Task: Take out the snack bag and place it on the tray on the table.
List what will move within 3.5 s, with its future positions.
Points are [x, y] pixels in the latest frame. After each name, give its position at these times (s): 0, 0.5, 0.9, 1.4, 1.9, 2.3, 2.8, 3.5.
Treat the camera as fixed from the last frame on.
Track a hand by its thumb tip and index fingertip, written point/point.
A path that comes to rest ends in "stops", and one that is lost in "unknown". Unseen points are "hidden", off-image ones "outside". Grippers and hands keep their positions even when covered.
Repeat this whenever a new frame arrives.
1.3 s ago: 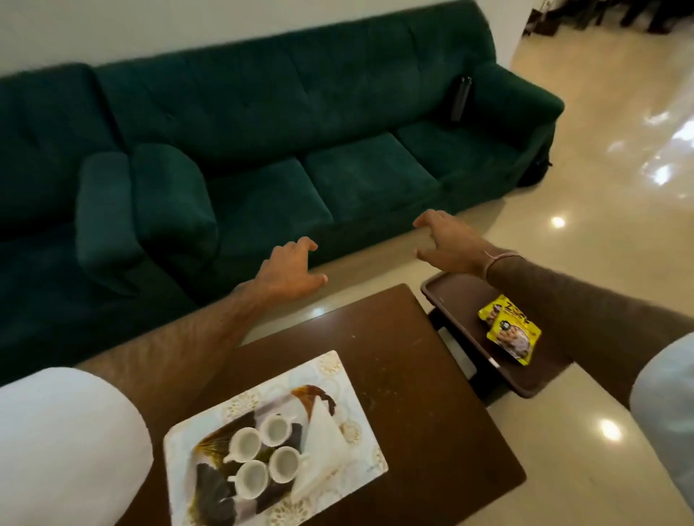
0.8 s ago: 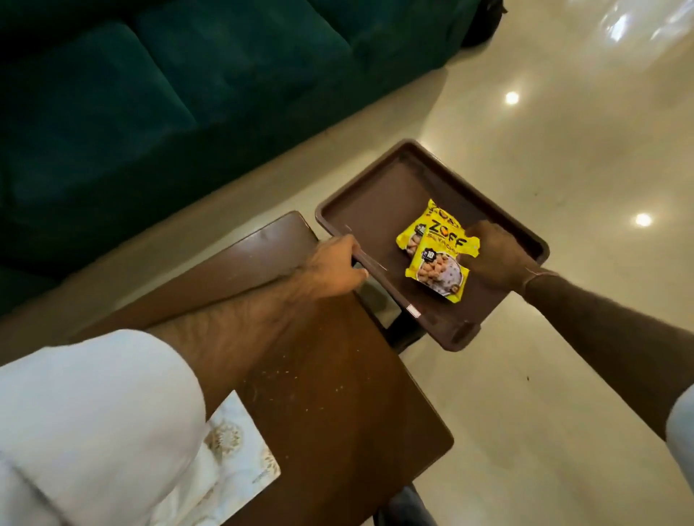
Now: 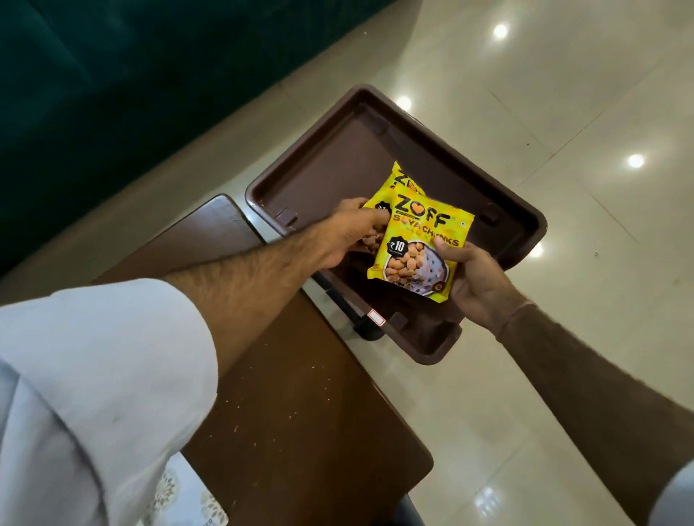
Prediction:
yellow Zoff soya chunks packet: [421, 245] [260, 245] outside outside outside outside outside outside
yellow Zoff soya chunks packet: [388, 206] [188, 229] outside outside outside outside outside outside
left hand: [389, 226]/[387, 219] [203, 251]/[205, 227] outside outside outside outside outside outside
right hand: [430, 244]/[421, 237] [295, 228]/[281, 221] [53, 370]/[74, 341] [13, 504]/[33, 481] [76, 507]/[78, 489] [71, 480]/[80, 458] outside [76, 495]/[77, 474]

